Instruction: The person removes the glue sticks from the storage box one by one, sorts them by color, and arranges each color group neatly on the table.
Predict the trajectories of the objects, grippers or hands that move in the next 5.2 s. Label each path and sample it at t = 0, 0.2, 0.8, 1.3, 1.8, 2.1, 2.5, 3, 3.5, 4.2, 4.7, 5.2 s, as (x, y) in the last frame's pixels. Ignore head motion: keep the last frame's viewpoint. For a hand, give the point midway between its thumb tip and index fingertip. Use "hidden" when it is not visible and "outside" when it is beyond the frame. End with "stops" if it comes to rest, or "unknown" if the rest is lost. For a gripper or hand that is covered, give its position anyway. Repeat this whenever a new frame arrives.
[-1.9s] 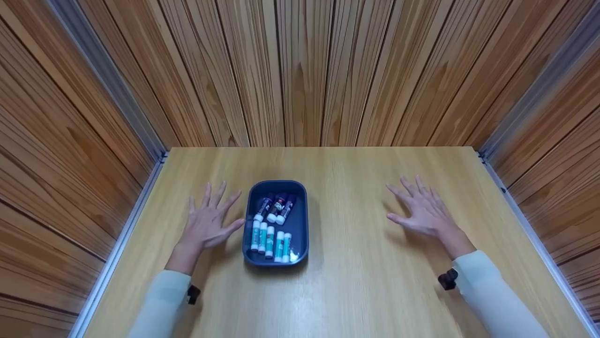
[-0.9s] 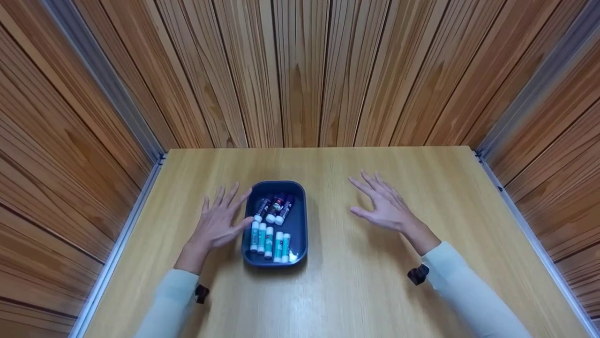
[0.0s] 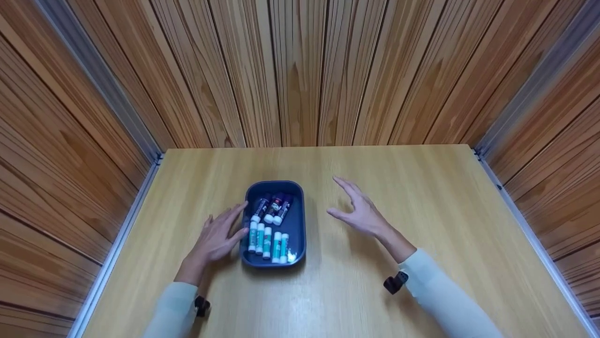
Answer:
right hand: (335, 194) (330, 193) (308, 195) (292, 196) (277, 201) (273, 203) (272, 202) (272, 203) (274, 205) stops

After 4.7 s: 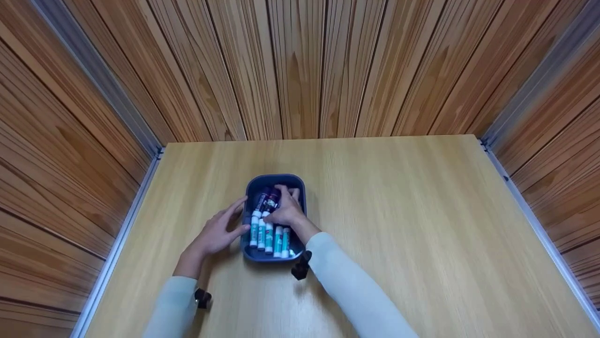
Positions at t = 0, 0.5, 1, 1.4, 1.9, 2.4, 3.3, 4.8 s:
purple glue stick with picture label: (271, 203) (270, 203) (269, 202) (270, 201) (269, 199) (270, 196) (288, 187) (337, 186)
right hand: (274, 202) (273, 202) (273, 202) (274, 199) (272, 198) (274, 195) (292, 186) (341, 185)

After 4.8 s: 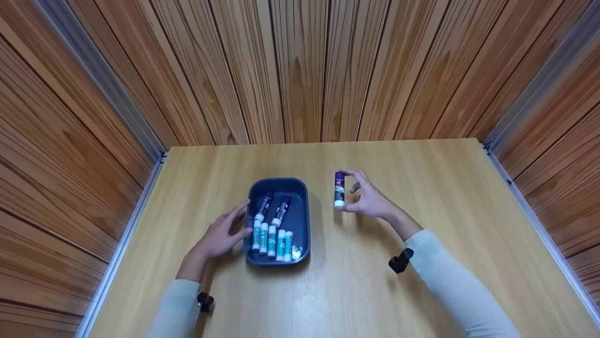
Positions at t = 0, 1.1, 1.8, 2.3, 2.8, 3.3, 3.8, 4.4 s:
purple glue stick with picture label: (339, 190) (340, 200) stops
right hand: (344, 189) (344, 200) (345, 199) (344, 195) (338, 189) (320, 192) (298, 197) (278, 197)

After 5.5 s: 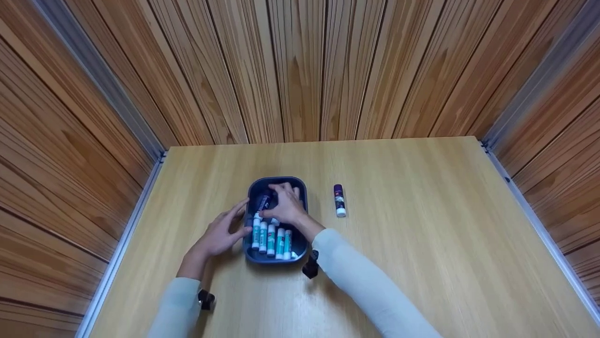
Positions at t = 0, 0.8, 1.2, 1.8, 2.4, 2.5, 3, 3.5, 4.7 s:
purple glue stick with white lettering: (262, 206) (262, 206) (262, 206) (263, 206) (265, 205) (264, 205) (264, 202) (268, 199) (274, 191)
right hand: (268, 200) (266, 202) (266, 203) (268, 203) (268, 203) (268, 203) (267, 199) (270, 197) (278, 189)

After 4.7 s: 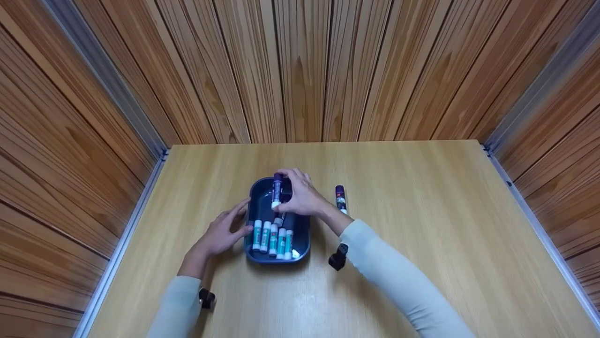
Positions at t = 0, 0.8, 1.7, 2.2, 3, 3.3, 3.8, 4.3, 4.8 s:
purple glue stick with white lettering: (277, 192) (298, 188) (329, 191) (345, 191) (352, 198) stops
right hand: (280, 189) (301, 186) (333, 189) (349, 189) (356, 196) stops

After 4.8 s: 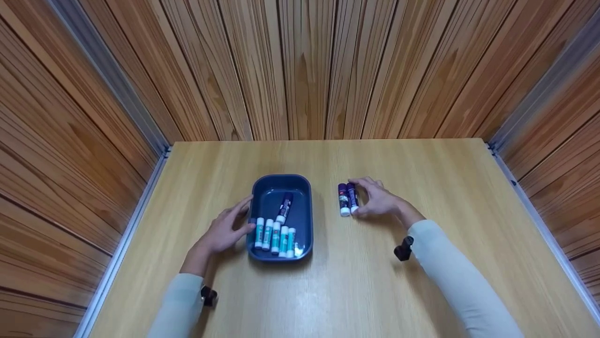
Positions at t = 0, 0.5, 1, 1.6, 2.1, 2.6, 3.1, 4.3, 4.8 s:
right hand: (356, 197) (355, 192) (353, 184) (336, 188) (313, 189) (292, 193) (281, 198) (275, 204) (275, 205)

